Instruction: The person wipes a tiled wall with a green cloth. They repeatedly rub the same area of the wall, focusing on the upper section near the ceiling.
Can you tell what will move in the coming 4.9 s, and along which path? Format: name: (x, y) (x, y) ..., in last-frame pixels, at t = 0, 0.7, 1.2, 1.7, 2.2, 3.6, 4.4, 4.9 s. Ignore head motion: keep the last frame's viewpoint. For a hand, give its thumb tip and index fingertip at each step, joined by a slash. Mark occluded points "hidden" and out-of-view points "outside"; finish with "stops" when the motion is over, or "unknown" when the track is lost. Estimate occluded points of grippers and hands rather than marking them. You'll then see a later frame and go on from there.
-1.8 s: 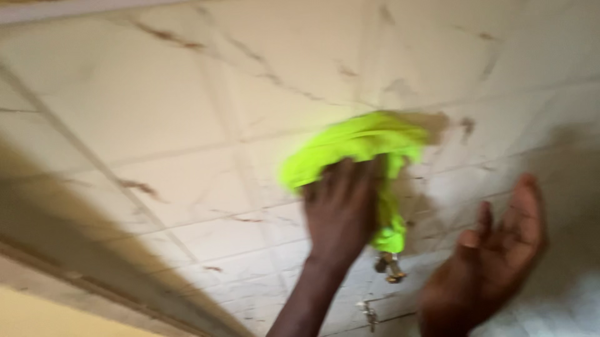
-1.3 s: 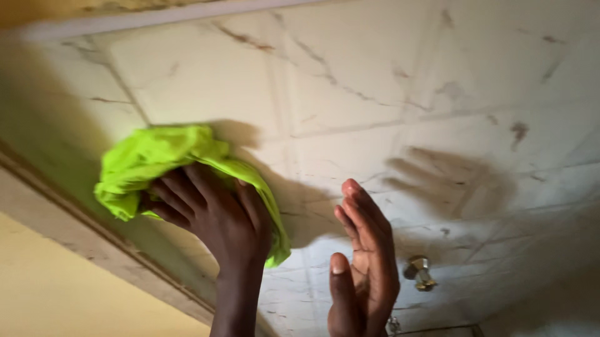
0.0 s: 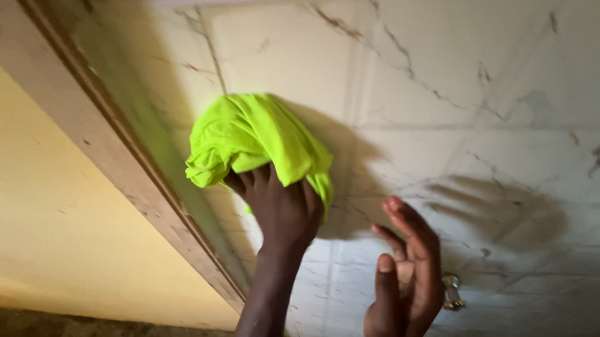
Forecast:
neon green cloth: (261, 140) (440, 195) (292, 185) (309, 213) (300, 230) (317, 233) (311, 235) (329, 233)
left hand: (308, 166)/(280, 128) (432, 235)/(447, 225) (325, 210)/(316, 187) (344, 236)/(340, 220) (326, 250)/(327, 245) (323, 273)/(338, 250) (308, 272)/(320, 253) (289, 252)/(294, 232)
right hand: (386, 250)/(397, 212) (513, 261)/(536, 232) (409, 249)/(426, 224) (428, 256)/(433, 231) (389, 263)/(394, 236) (347, 268)/(349, 243) (309, 300)/(328, 271) (368, 247)/(400, 223)

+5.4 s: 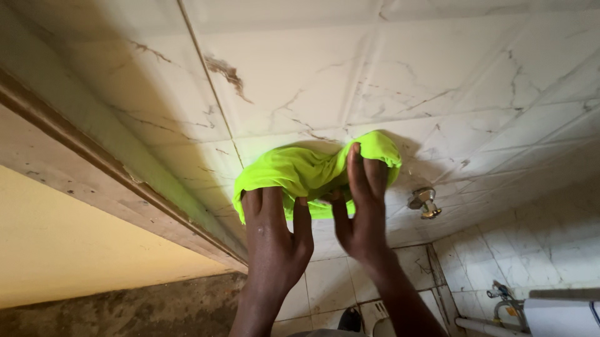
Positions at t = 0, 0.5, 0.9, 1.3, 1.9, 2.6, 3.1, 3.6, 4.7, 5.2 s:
neon green cloth: (314, 172) (329, 168) (331, 161) (328, 167) (332, 166) (318, 167) (326, 166) (317, 168) (309, 172) (313, 167)
left hand: (300, 200)/(293, 170) (302, 205)/(301, 179) (325, 205)/(317, 184) (323, 203)/(317, 187) (326, 205)/(320, 189) (326, 205)/(319, 195) (323, 207)/(316, 193) (320, 207)/(314, 192) (321, 208)/(312, 194) (321, 210)/(319, 196)
right hand: (335, 193)/(356, 149) (348, 170)/(397, 133) (365, 174)/(426, 143) (379, 167)/(411, 148) (395, 157)/(399, 147) (349, 184)/(361, 138) (362, 179)/(401, 144) (369, 171)/(384, 140) (354, 163)/(347, 154) (353, 169)/(353, 140)

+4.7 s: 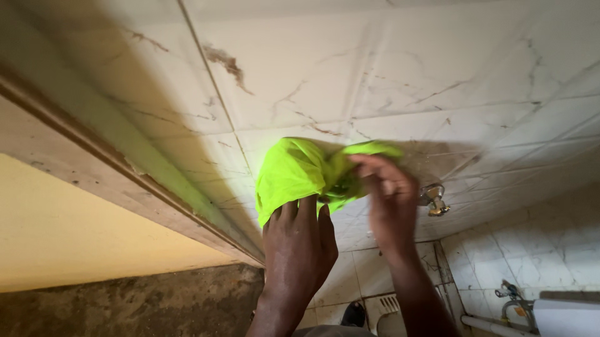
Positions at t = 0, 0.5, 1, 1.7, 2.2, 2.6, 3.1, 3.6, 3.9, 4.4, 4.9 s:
neon green cloth: (314, 172) (318, 168) (318, 169) (328, 166) (314, 166) (300, 171) (300, 170) (288, 177) (275, 178) (277, 182) (348, 173)
left hand: (325, 211)/(316, 195) (325, 213)/(323, 198) (323, 212)/(322, 197) (324, 212)/(324, 196) (324, 213)/(320, 196) (306, 209)/(300, 191) (309, 211)/(302, 195) (307, 218)/(297, 202) (298, 220)/(285, 197) (309, 225)/(293, 196) (364, 222)/(365, 196)
right hand: (362, 165)/(354, 154) (361, 173)/(362, 141) (363, 150)/(355, 134) (401, 151)/(396, 138) (345, 166)/(342, 142) (337, 168)/(327, 143) (346, 173)/(351, 130) (305, 182)/(301, 137) (285, 195)/(279, 140) (284, 210)/(273, 159) (401, 169)/(409, 127)

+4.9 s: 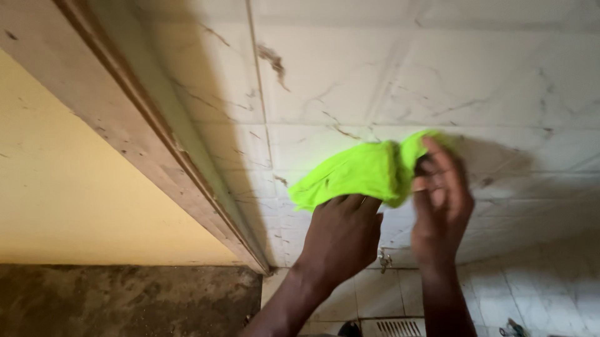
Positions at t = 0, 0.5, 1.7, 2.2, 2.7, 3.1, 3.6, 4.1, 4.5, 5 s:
neon green cloth: (367, 174) (356, 166) (304, 174) (297, 172) (307, 181) (326, 178) (299, 183) (326, 176) (341, 187) (380, 182)
left hand: (376, 222)/(379, 198) (343, 207)/(342, 189) (311, 214)/(306, 200) (303, 219)/(298, 190) (303, 222)/(303, 194) (313, 221)/(315, 205) (306, 224)/(308, 211) (321, 225)/(323, 200) (360, 241)/(362, 215) (372, 237)/(373, 212)
right hand: (416, 175)/(428, 139) (412, 171)/(418, 135) (332, 179)/(332, 152) (310, 176)/(314, 134) (346, 177)/(351, 149) (381, 179)/(384, 150) (324, 176)/(318, 151) (362, 178)/(372, 147) (376, 191)/(379, 154) (444, 173)/(448, 147)

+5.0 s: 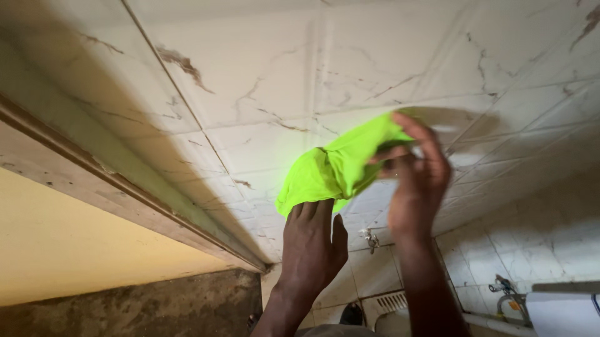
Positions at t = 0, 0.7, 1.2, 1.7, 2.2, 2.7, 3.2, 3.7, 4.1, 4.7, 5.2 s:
neon green cloth: (337, 165) (315, 187) (324, 218) (310, 188) (319, 193) (288, 177) (250, 185) (267, 167) (310, 170) (317, 162) (319, 180)
left hand: (339, 222)/(336, 196) (332, 225)/(334, 206) (327, 212)/(320, 197) (259, 202)/(249, 193) (272, 194)/(264, 170) (281, 198)/(266, 165) (242, 208)/(218, 178) (254, 211)/(226, 181) (291, 212)/(273, 175) (286, 212)/(262, 176) (293, 214)/(270, 175)
right hand: (396, 145)/(398, 118) (349, 210)/(342, 200) (341, 224)/(337, 196) (380, 177)/(383, 167) (407, 158)/(411, 144) (316, 195)/(323, 158) (275, 192)/(273, 143) (302, 194)/(329, 144) (313, 196)/(347, 147) (320, 187)/(358, 131) (327, 200)/(357, 161)

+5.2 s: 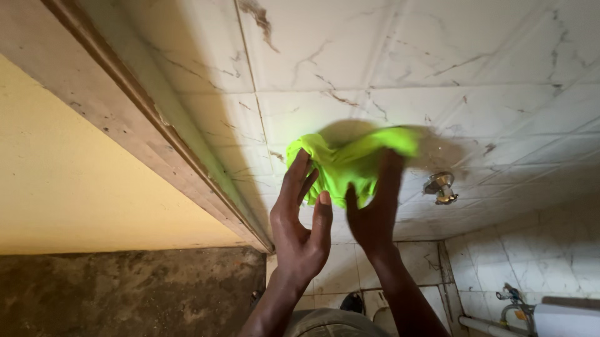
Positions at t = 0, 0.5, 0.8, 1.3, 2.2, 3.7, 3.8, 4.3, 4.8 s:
neon green cloth: (347, 163) (358, 153) (357, 148) (300, 147) (248, 138) (337, 167) (322, 163) (291, 161) (260, 150)
left hand: (323, 192)/(301, 151) (323, 192)/(302, 152) (315, 189)/(292, 149) (288, 183)/(264, 146) (261, 184)/(233, 149) (305, 198)/(293, 164) (301, 197)/(289, 163) (271, 194)/(258, 158) (249, 197)/(231, 161)
right hand: (348, 186)/(386, 149) (351, 172)/(399, 134) (358, 158)/(399, 120) (297, 183)/(308, 147) (263, 168)/(258, 137) (347, 173)/(374, 146) (331, 176)/(344, 147) (302, 183)/(307, 155) (265, 185)/(267, 158)

